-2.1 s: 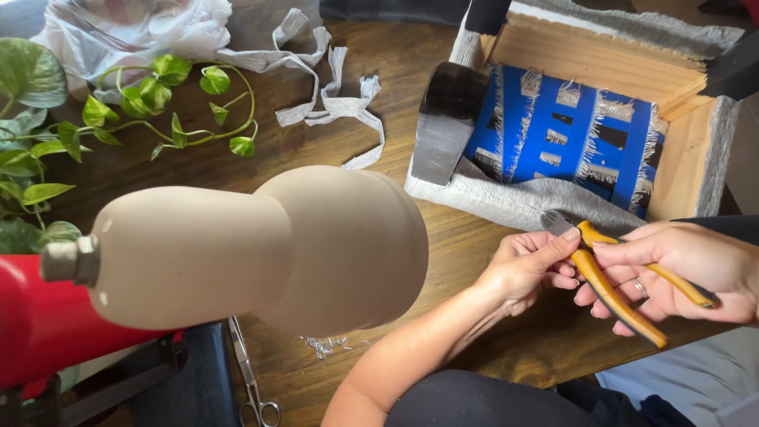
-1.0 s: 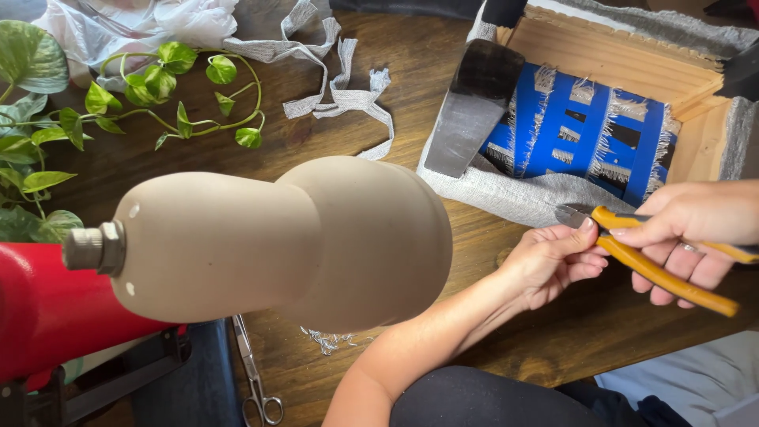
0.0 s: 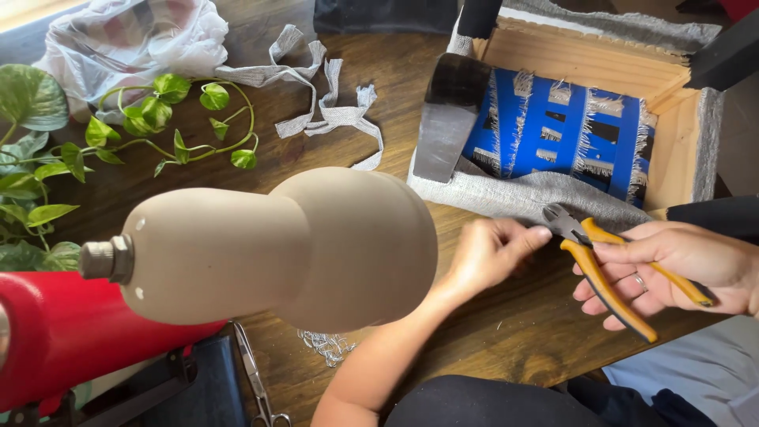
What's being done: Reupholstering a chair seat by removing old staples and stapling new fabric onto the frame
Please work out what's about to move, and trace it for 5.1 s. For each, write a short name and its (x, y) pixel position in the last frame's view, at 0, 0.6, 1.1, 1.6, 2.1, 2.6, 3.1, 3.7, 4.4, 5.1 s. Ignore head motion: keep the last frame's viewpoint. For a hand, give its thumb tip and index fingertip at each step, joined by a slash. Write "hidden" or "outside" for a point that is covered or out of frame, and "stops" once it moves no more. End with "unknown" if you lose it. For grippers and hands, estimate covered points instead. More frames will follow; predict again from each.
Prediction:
yellow-handled cutting pliers: (596, 253) (584, 247) (587, 250) (593, 237) (570, 262) (581, 272) (582, 258) (593, 244) (612, 214) (580, 245)
left hand: (547, 235)/(532, 248) (559, 237)/(572, 242) (561, 233)/(566, 250) (564, 231)/(569, 244) (545, 223)/(503, 196) (547, 217)/(507, 194) (548, 195)/(522, 195) (568, 225)/(569, 256) (577, 202)/(581, 240) (561, 227)/(563, 253)
right hand: (569, 238)/(558, 273) (616, 236)/(557, 257) (578, 233)/(546, 279) (578, 226)/(579, 270) (572, 273)/(550, 287) (590, 292)/(552, 290) (589, 274)/(561, 283) (599, 251)/(570, 277) (613, 189)/(605, 242) (602, 258)/(572, 258)

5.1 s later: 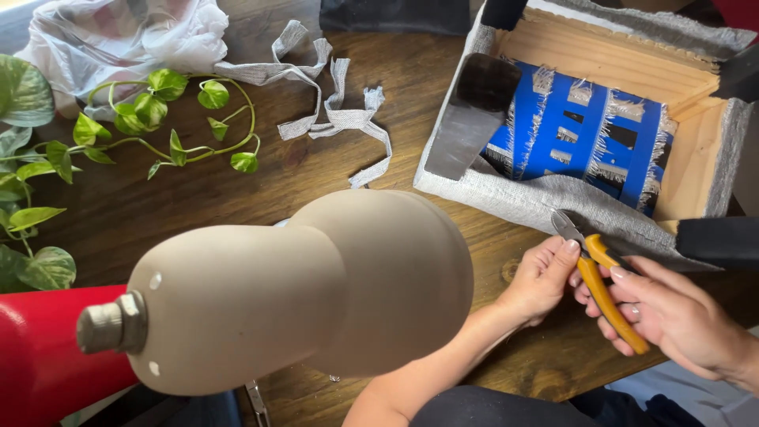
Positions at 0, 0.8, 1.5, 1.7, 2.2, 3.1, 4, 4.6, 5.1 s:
yellow-handled cutting pliers: (594, 262) (569, 261) (571, 260) (569, 264) (559, 260) (531, 347) (545, 340) (538, 337) (549, 329)
left hand: (576, 244)/(576, 270) (559, 249)/(540, 262) (552, 206)/(541, 192) (551, 210)/(543, 197) (547, 207)/(545, 204) (489, 312)/(506, 296) (579, 216)/(547, 150) (576, 189)/(568, 201) (586, 220)/(563, 207)
right hand: (617, 277)/(585, 275) (565, 298)/(554, 270) (579, 295)/(572, 280) (562, 286)/(562, 285) (545, 268)/(566, 244) (524, 360)/(501, 353) (542, 350)/(518, 339) (534, 350)/(512, 340) (546, 343)/(524, 330)

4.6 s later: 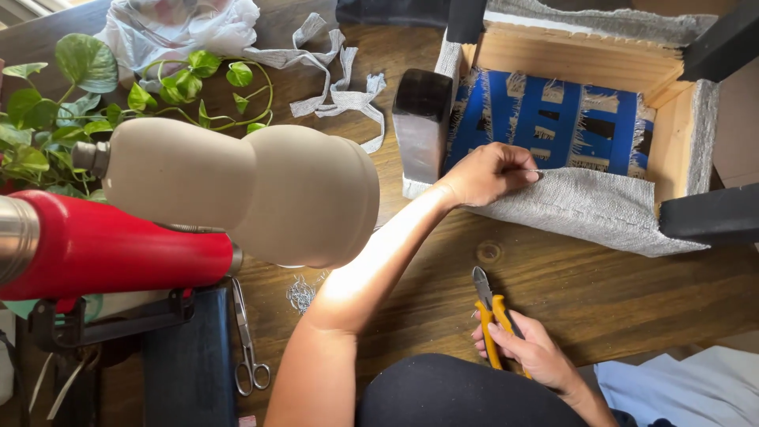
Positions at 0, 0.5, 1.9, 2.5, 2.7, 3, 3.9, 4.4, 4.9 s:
yellow-handled cutting pliers: (492, 312) (503, 306) (589, 329) (537, 309) (524, 292) (534, 288) stops
metal staple remover with coiled handle: (382, 226) (382, 226) (382, 226) (382, 226) (377, 212) (374, 212) (527, 324) (646, 357) (611, 292)
left hand: (536, 174)/(529, 186) (548, 207)/(530, 193) (577, 214)/(558, 174) (472, 227)/(472, 224) (401, 238)/(365, 214) (400, 237)/(363, 214) (529, 348)/(513, 314) (518, 239)/(478, 202) (522, 238)/(476, 204)
right hand: (491, 326)/(475, 317) (502, 320)/(487, 309) (586, 357)/(560, 320) (534, 334)/(547, 292) (516, 316)/(535, 276) (521, 308)/(541, 271) (504, 369)/(518, 291) (644, 384)/(656, 373) (606, 302)/(634, 315)

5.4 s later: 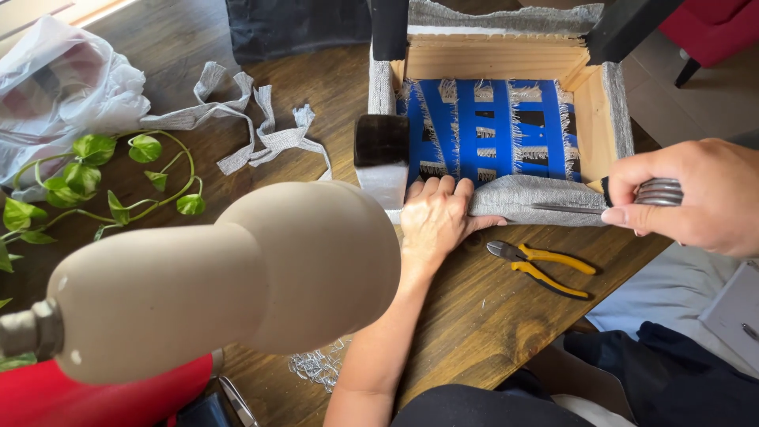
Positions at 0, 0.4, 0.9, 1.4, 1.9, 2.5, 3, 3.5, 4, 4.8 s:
metal staple remover with coiled handle: (617, 208) (595, 245) (560, 287) (580, 274) (594, 255) (592, 258) (588, 255) (549, 269) (537, 259) (560, 280)
left hand: (508, 224)/(460, 196) (493, 252)/(476, 203) (483, 213)/(483, 202) (479, 214)/(492, 192) (480, 217)/(493, 191) (479, 217)/(493, 195) (478, 217)/(493, 195) (476, 207)/(483, 199) (476, 211)/(489, 193) (479, 217)/(491, 195)
right hand: (604, 217)/(636, 232) (587, 280)/(622, 285) (544, 328)/(560, 332) (572, 320)/(597, 321) (581, 290)/(620, 299) (578, 295)/(613, 303) (575, 294)/(610, 302) (527, 324)/(542, 315) (527, 296)/(532, 308) (559, 328)/(567, 328)

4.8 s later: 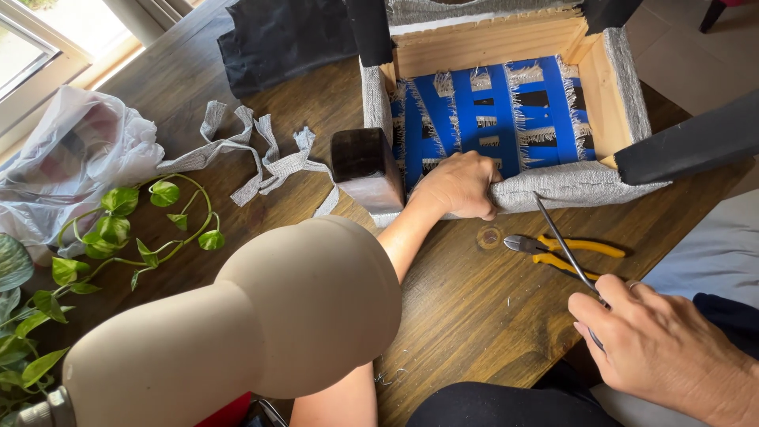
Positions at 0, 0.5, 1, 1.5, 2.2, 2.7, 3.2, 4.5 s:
metal staple remover with coiled handle: (581, 275) (577, 260) (549, 277) (558, 270) (577, 275) (580, 276) (581, 275) (543, 277)
left hand: (489, 217)/(499, 192) (489, 214)/(521, 183) (490, 212)/(523, 186) stops
right hand: (589, 324)/(598, 324) (579, 313)/(595, 310) (543, 324)/(550, 328) (560, 315)/(567, 324) (597, 317)/(596, 328) (611, 320)/(602, 330) (610, 321)/(602, 330) (526, 316)/(537, 317)

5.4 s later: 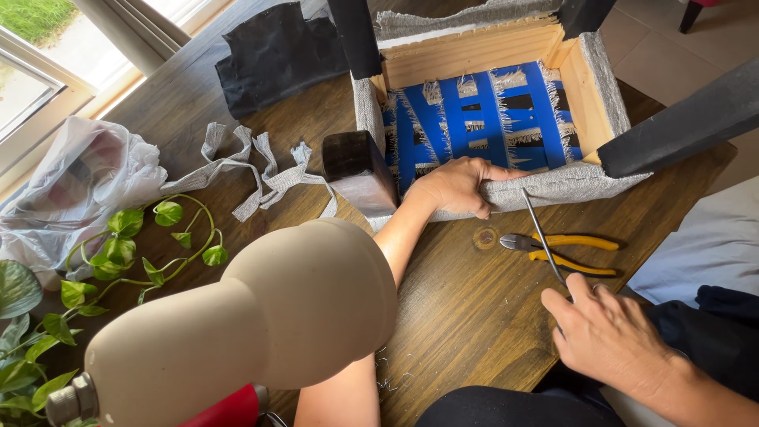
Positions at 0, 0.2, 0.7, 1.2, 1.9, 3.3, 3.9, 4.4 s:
metal staple remover with coiled handle: (555, 269) (565, 262) (568, 269) (535, 268) (555, 267) (595, 240) (598, 226) (614, 185)
left hand: (483, 217)/(530, 179) (482, 217)/(527, 179) (484, 218)/(525, 180) (483, 216)/(524, 179) (503, 202)/(497, 181) (506, 171)/(502, 177) (500, 191)/(491, 182) (504, 179)/(471, 182)
right hand: (564, 324)/(566, 311) (597, 306)/(587, 305) (585, 331)/(586, 314) (529, 312)/(532, 299) (545, 322)/(554, 276) (646, 271)/(594, 235) (644, 258)/(597, 222) (657, 204)/(606, 188)

